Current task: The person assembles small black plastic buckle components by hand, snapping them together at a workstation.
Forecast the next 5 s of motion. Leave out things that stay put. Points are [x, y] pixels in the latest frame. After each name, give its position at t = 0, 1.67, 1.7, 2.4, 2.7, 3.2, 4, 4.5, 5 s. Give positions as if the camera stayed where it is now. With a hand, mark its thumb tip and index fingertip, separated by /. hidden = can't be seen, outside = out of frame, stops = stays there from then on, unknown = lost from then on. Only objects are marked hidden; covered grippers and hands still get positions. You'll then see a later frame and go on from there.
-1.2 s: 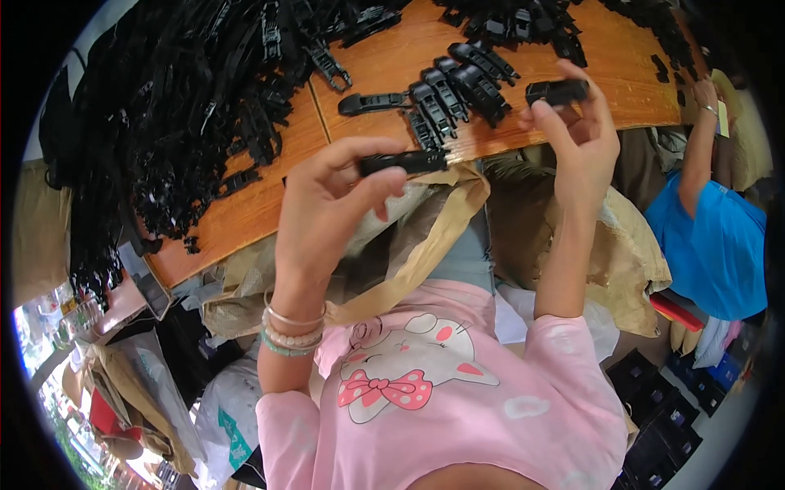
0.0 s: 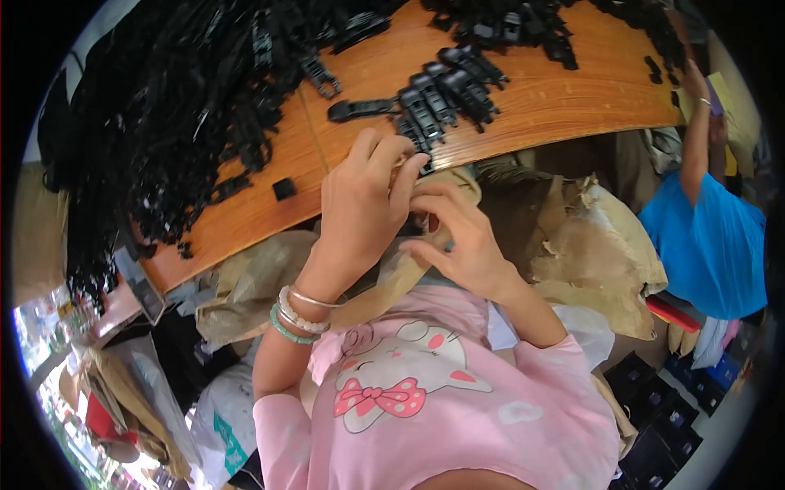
black buckle lever: [412, 137] [370, 190] [369, 188] [372, 195] hidden hidden hidden hidden hidden
black buckle lever: [421, 115] [421, 115] [421, 115] [421, 115] [400, 107] [373, 113] [392, 161] [390, 167] [400, 173]
black buckle frame: hidden hidden hidden hidden hidden [521, 63] [452, 161] [439, 170] [436, 175]
left hand: [425, 162]/[403, 156] [407, 188]/[405, 205] [414, 194]/[409, 205] [415, 191]/[410, 205] [411, 123]/[386, 109] [395, 132]/[370, 117] [355, 135]/[402, 166] [350, 147]/[399, 168] [364, 154]/[412, 175]
right hand: [410, 239]/[412, 217] [409, 211]/[398, 170] [407, 213]/[396, 171] [404, 216]/[398, 175] [439, 184]/[436, 162] [522, 49]/[533, 38] [427, 179]/[431, 139] [414, 183]/[414, 161] [420, 193]/[409, 157]

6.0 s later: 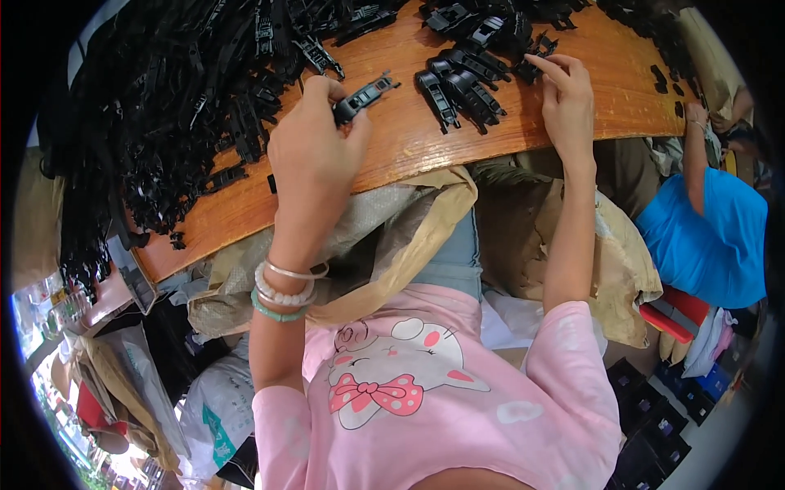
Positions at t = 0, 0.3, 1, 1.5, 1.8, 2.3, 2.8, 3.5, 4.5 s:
black buckle lever: [364, 97] [391, 138] [404, 153] [387, 170] hidden hidden hidden hidden hidden
black buckle frame: [530, 69] [543, 66] [460, 167] [454, 180] hidden hidden hidden hidden hidden
black buckle lever: [437, 99] [437, 99] [437, 99] [437, 99] [435, 106] [409, 129] [407, 166] [415, 190] hidden
black buckle frame: hidden hidden [531, 71] [531, 71] [531, 71] [562, 72] [447, 172] [441, 194] hidden
black buckle lever: hidden hidden hidden [452, 94] [452, 94] [452, 94] [452, 94] [452, 94] [411, 148]
left hand: [359, 118]/[341, 101] [386, 148]/[383, 126] [387, 143]/[386, 128] [421, 173]/[430, 171] [414, 102]/[415, 88] [408, 142]/[399, 118] [400, 152]/[396, 134] [425, 146]/[421, 131] [394, 130]/[410, 127]
right hand: [542, 69]/[533, 58] [534, 68]/[548, 64] [439, 175]/[429, 138] [431, 192]/[422, 154] [440, 206]/[433, 182] [560, 82]/[563, 72] [432, 187]/[431, 147] [432, 203]/[435, 164] [448, 171]/[451, 129]

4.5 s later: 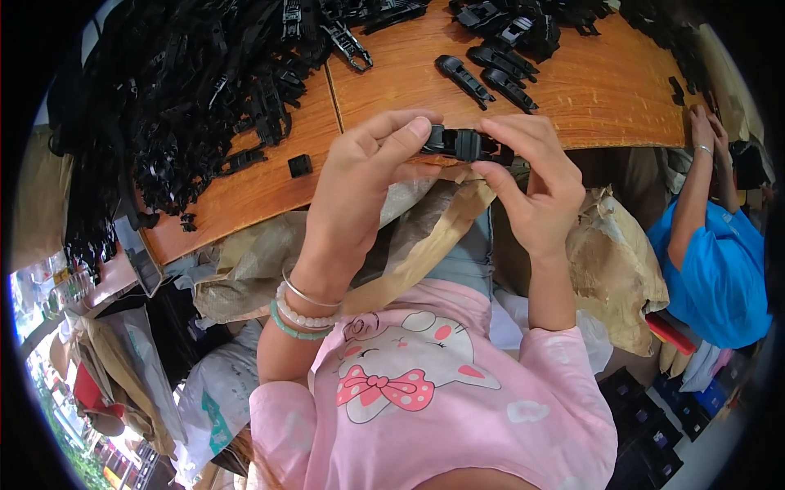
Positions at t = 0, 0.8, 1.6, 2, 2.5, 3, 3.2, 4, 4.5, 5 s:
black buckle lever: [442, 140] [434, 165] hidden hidden hidden hidden hidden hidden hidden hidden
black buckle frame: [486, 147] [497, 179] hidden hidden hidden hidden hidden hidden hidden hidden
black buckle lever: [464, 80] [464, 80] [454, 104] [462, 100] [471, 120] [471, 121] [461, 129] [425, 192] hidden hidden
black buckle frame: hidden hidden [543, 37] [564, 55] [586, 104] [572, 102] [500, 135] [448, 194] hidden hidden
black buckle lever: [508, 88] [508, 88] [508, 88] [508, 88] [508, 88] [508, 88] [508, 88] [508, 88] [494, 104] [455, 136]
black buckle frame: hidden hidden hidden hidden [573, 66] [573, 66] [573, 66] [573, 66] [573, 67] [507, 135]
left hand: [424, 121]/[438, 120] [475, 183]/[475, 181] [449, 116]/[447, 88] [442, 93]/[434, 82] [450, 115]/[445, 109] [449, 112]/[449, 111] [442, 113]/[449, 112] [442, 98]/[437, 102] [479, 110]/[478, 88] [456, 133]/[460, 119]
right hand: [473, 166]/[481, 125] [472, 193]/[473, 156] [547, 40]/[560, 29] [562, 62]/[576, 44] [578, 98]/[588, 77] [575, 113]/[586, 94] [500, 156]/[503, 119] [437, 208]/[433, 175] [583, 78]/[578, 66] [488, 155]/[504, 107]

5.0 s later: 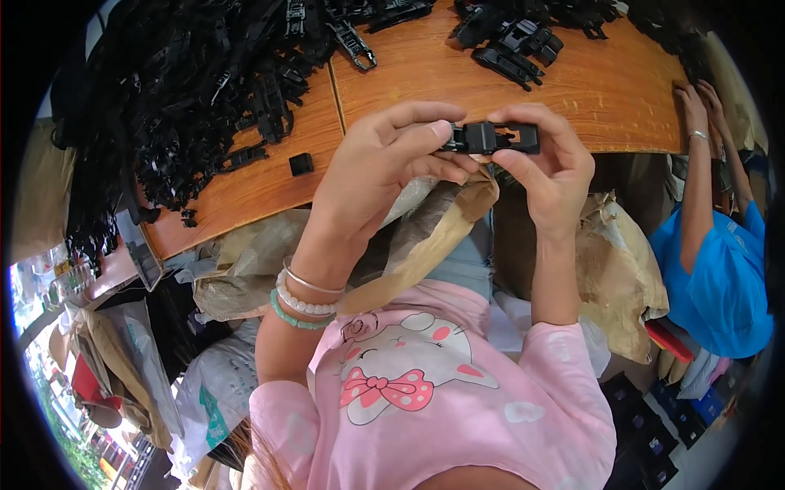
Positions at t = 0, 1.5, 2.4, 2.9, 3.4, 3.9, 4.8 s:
black buckle lever: [505, 66] [497, 57] [420, 106] [402, 121] hidden hidden hidden
black buckle frame: hidden hidden [469, 106] [458, 126] hidden hidden hidden
black buckle frame: hidden hidden [392, 58] [392, 58] [392, 58] [419, 78] [484, 135]
black buckle lever: hidden hidden [512, 58] [512, 58] [512, 58] [487, 77] [438, 120]
left hand: [458, 135]/[463, 120] [482, 53]/[479, 38] [410, 98]/[412, 86] [439, 124]/[441, 133] [344, 59]/[361, 69] [507, 48]/[502, 31] [449, 120]/[450, 114]
right hand: [490, 157]/[507, 109] [508, 25]/[505, 8] [472, 123]/[471, 89] [452, 143]/[445, 108] [432, 211]/[422, 181] [469, 118]/[464, 95] [480, 150]/[482, 111]

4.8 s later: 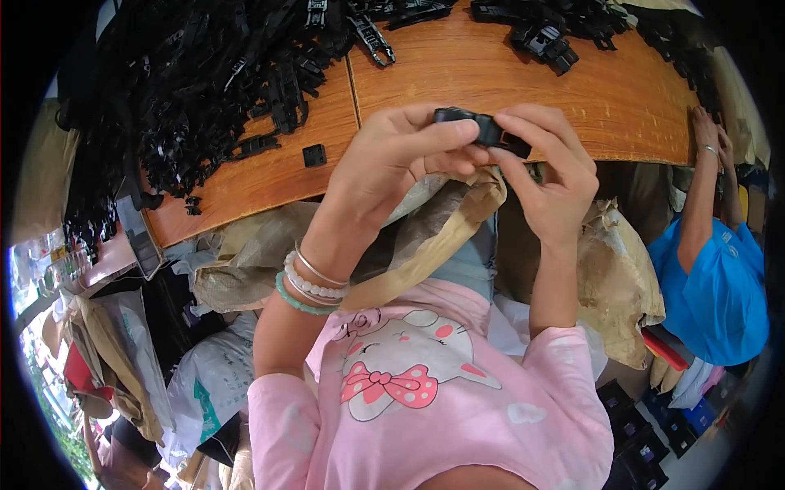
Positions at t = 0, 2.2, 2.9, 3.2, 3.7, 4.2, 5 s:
left hand: [471, 122]/[470, 116] [511, 126]/[526, 72] [500, 142]/[526, 83] [498, 140]/[521, 81] [498, 156]/[518, 92] [501, 158]/[527, 92] [512, 159]/[533, 98]
right hand: [495, 153]/[502, 115] outside outside outside outside outside outside

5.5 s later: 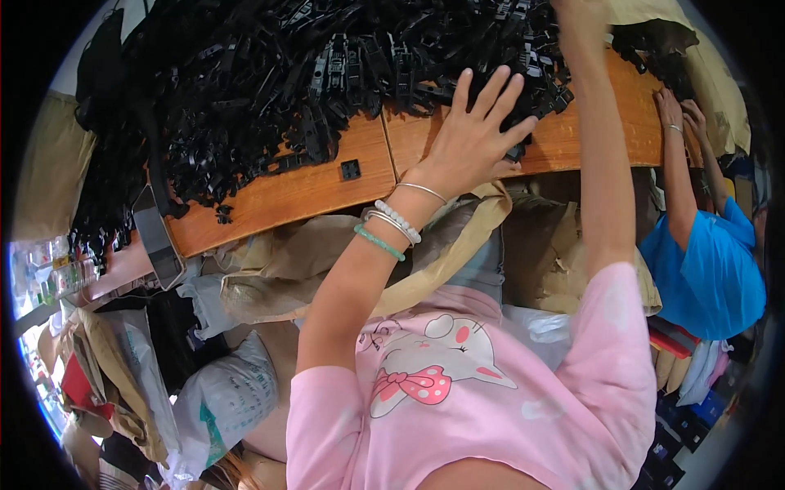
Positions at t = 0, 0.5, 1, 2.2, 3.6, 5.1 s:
black plastic buckle: hidden [455, 162] [371, 205] hidden hidden hidden
black buckle frame: hidden hidden hidden [377, 194] [396, 178] [400, 214]
left hand: [512, 170]/[533, 125] [253, 142]/[235, 134] [314, 127]/[287, 115] [277, 206]/[272, 189] [379, 194]/[376, 169] [399, 215]/[407, 219]
right hand: outside [451, 171]/[446, 146] [384, 213]/[374, 196] [386, 208]/[379, 186] [423, 186]/[409, 164] [425, 221]/[395, 198]

